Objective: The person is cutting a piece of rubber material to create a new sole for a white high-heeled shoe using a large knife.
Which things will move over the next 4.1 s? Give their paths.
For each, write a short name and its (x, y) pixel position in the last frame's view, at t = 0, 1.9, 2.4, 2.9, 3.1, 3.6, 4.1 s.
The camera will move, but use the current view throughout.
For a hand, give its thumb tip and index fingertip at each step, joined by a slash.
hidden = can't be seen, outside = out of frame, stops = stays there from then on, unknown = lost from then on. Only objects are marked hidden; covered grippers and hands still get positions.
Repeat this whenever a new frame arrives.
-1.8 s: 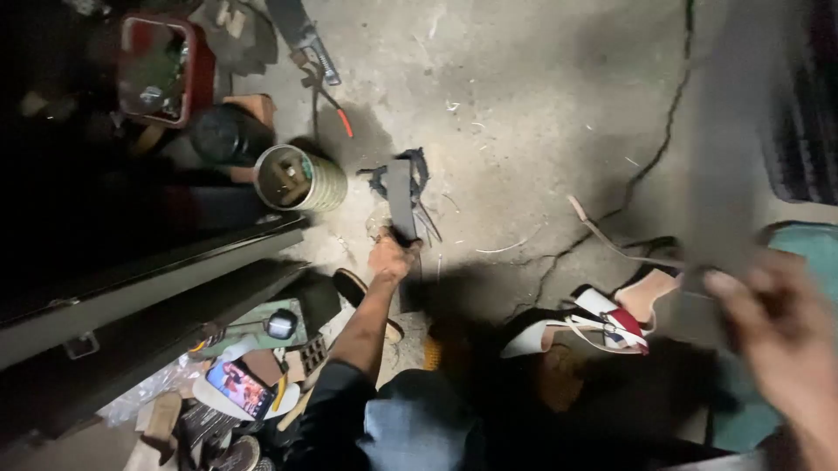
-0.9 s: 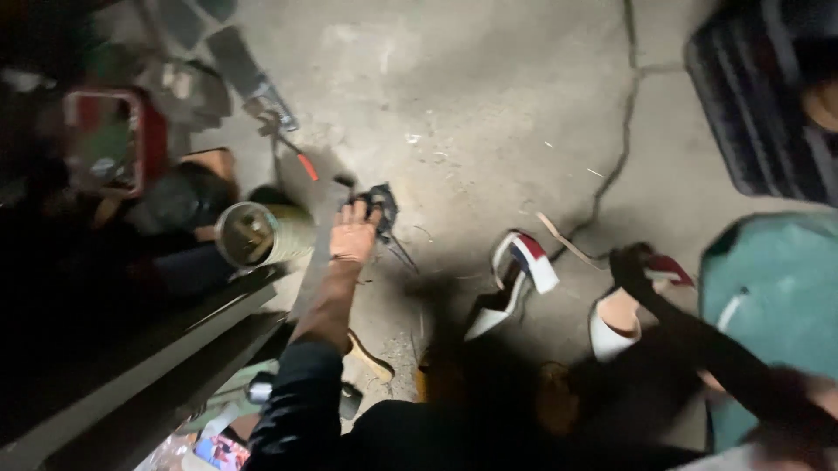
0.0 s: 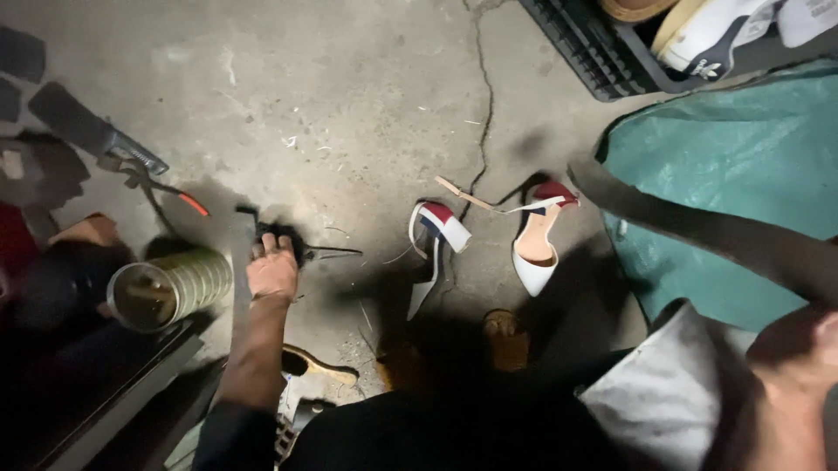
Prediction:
black-handled scissors: (301, 249) (287, 249) (304, 253) (302, 264) (283, 292) outside (417, 466)
wide dark rubber strip: (733, 235) hidden hidden (715, 260) (747, 272) (754, 366) outside
left hand: (287, 261)/(286, 240) (333, 249)/(329, 255) (289, 267)/(293, 243) (282, 288)/(286, 287) (282, 314)/(266, 289) outside/(302, 469) outside/(400, 439)

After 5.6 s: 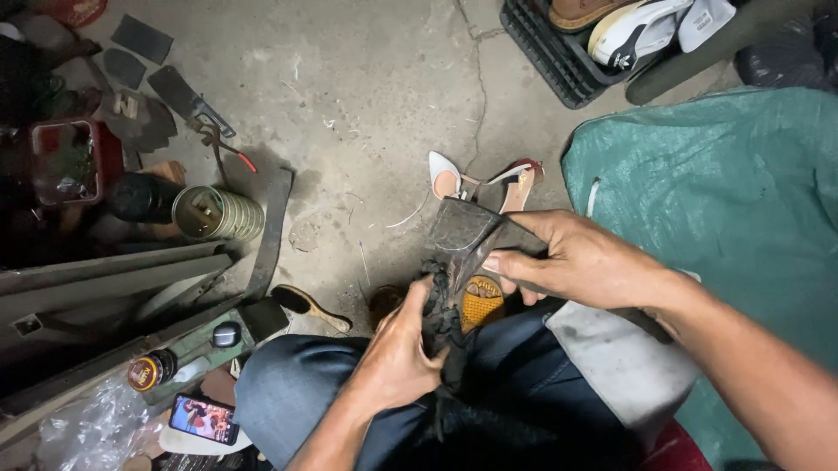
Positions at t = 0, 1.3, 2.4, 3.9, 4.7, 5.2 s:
black-handled scissors: (449, 298) (460, 306) (459, 311) (456, 317) (456, 324) (460, 334)
wide dark rubber strip: (521, 243) (522, 258) (512, 265) (506, 273) (500, 280) (502, 294)
left hand: (453, 349)/(445, 279) (452, 354)/(450, 288) (446, 354)/(448, 294) (444, 360)/(444, 313) (444, 368)/(446, 330) (446, 364)/(453, 323)
right hand: (489, 262)/(494, 271) (508, 286)/(520, 299) (503, 294)/(518, 310) (493, 297)/(512, 316) (488, 306)/(513, 326) (488, 322)/(513, 336)

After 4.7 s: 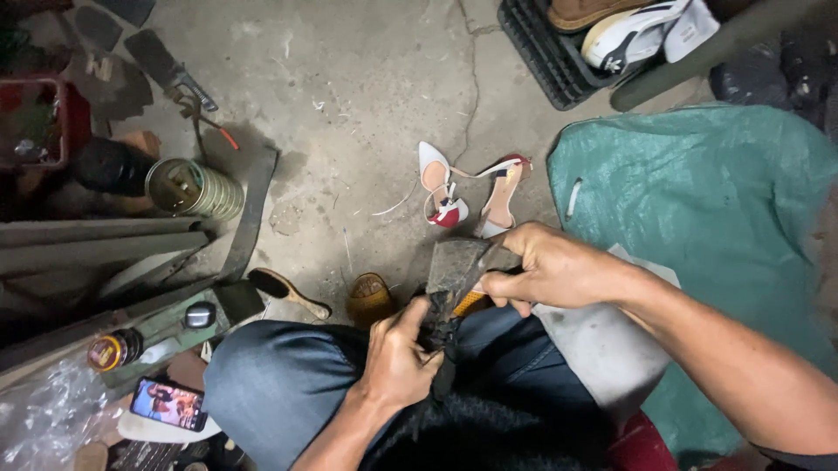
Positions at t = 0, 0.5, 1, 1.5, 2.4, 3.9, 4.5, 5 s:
black-handled scissors: (446, 306) (450, 316) (450, 327) (454, 326) (453, 320) (457, 320) (454, 322) (461, 315)
wide dark rubber strip: (498, 259) (499, 273) (494, 291) (500, 277) (602, 271) (597, 266) (588, 266) (599, 253)
left hand: (433, 349)/(436, 311) (435, 345)/(444, 304) (449, 346)/(453, 304) (461, 343)/(445, 327) (458, 340)/(457, 315) (452, 347)/(450, 321) (465, 333)/(454, 305) (469, 327)/(458, 322)
right hand: (485, 285)/(509, 304) (484, 301)/(508, 314) (494, 323)/(510, 324) (479, 304)/(507, 314) (476, 301)/(519, 301) (485, 303)/(510, 313) (472, 301)/(494, 306) (481, 287)/(514, 290)

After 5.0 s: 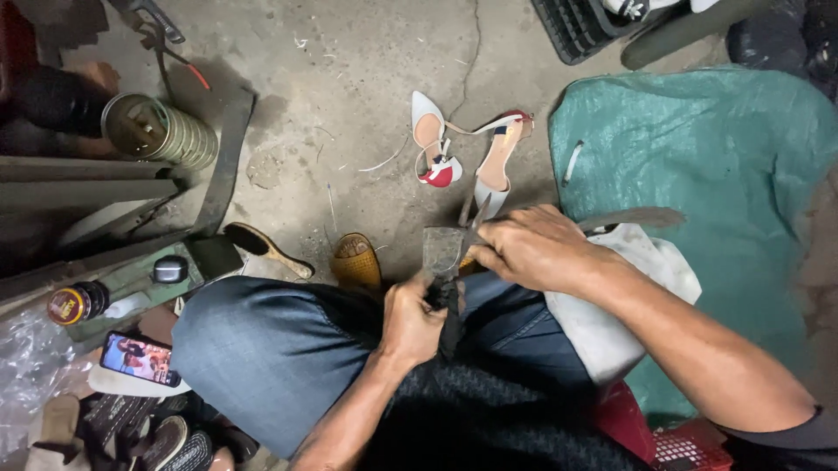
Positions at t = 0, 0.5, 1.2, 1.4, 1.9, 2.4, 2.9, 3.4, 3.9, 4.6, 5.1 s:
black-handled scissors: (450, 280) (449, 282) (443, 279) (446, 277) (445, 274) (448, 283) (403, 282) (231, 220) (247, 244) (379, 311) (403, 249)
wide dark rubber strip: (602, 220) (595, 233) (586, 236) (586, 236) (573, 240) (556, 236) (520, 186) (506, 33) (512, 40) stops
left hand: (459, 293)/(447, 288) (449, 305)/(445, 276) (462, 299)/(444, 289) (457, 297)/(441, 297) (448, 290)/(448, 294) (455, 295)/(455, 303) (397, 271)/(411, 278) (269, 240)/(247, 256) (241, 289)/(232, 257) (393, 318)/(381, 287) (396, 274)/(383, 266)
right hand: (473, 251)/(509, 256) (465, 254)/(494, 270) (465, 256)/(495, 262) (465, 258)/(497, 262) (466, 253)/(485, 261) (469, 255)/(484, 265) (513, 209)/(492, 189) (556, 5)/(559, 20) outside (534, 153)/(521, 136) (571, 172)/(558, 154)

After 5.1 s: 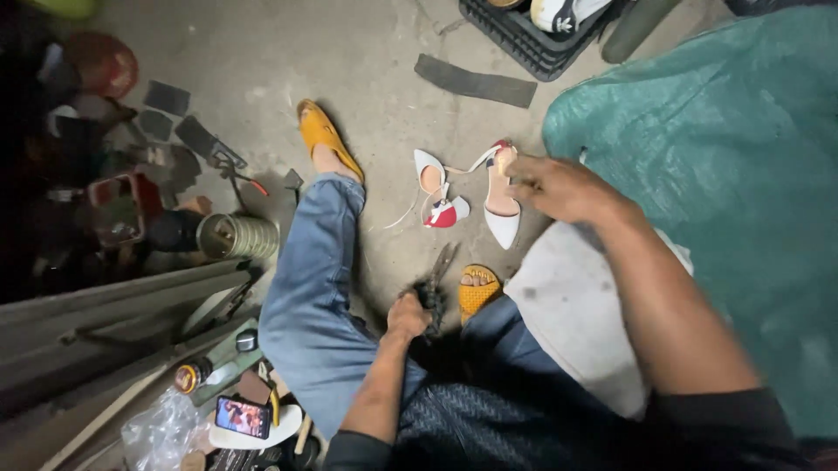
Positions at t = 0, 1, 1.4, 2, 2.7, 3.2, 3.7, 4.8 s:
white high-heeled shoe: (436, 188) (432, 193) (385, 167) (410, 212) (424, 235) (384, 270) (394, 268) (362, 260)
left hand: (428, 313)/(418, 307) (441, 205)/(431, 201) (394, 243)/(368, 216) (365, 347)/(357, 311) (332, 330)/(343, 283) (350, 318)/(356, 284) (368, 319)/(377, 293) (332, 285)/(330, 263)
right hand: (517, 189)/(508, 175) (490, 148)/(486, 131) (456, 163)/(444, 140) (393, 262)/(382, 216) (409, 242)/(375, 232) (381, 274)/(361, 265) (370, 275)/(362, 278) (398, 277)/(379, 257)

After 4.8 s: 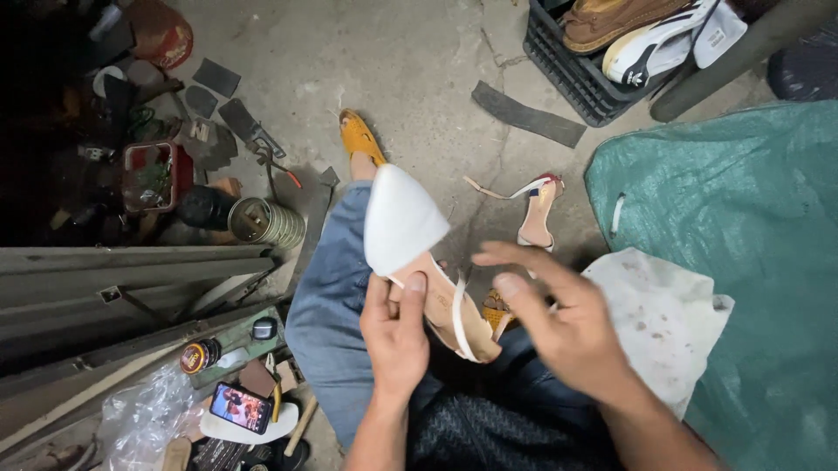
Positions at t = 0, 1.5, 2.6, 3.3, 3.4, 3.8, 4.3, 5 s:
white high-heeled shoe: (426, 262) (457, 268) (467, 268) (473, 292) (475, 292) (456, 289) (433, 275) (444, 285)
left hand: (415, 280)/(412, 258) (441, 280)/(440, 277) (462, 283)/(458, 280) (401, 252)/(440, 265) (401, 251)/(443, 266) (377, 257)/(414, 268) (343, 275)/(382, 273) (355, 272)/(393, 275)
right hand: (504, 280)/(483, 258) (458, 270)/(451, 259) (467, 265)/(466, 254) (462, 284)/(466, 279) (464, 285)/(469, 283) (469, 285)/(479, 289) (427, 300)/(427, 248) (419, 284)/(419, 244)

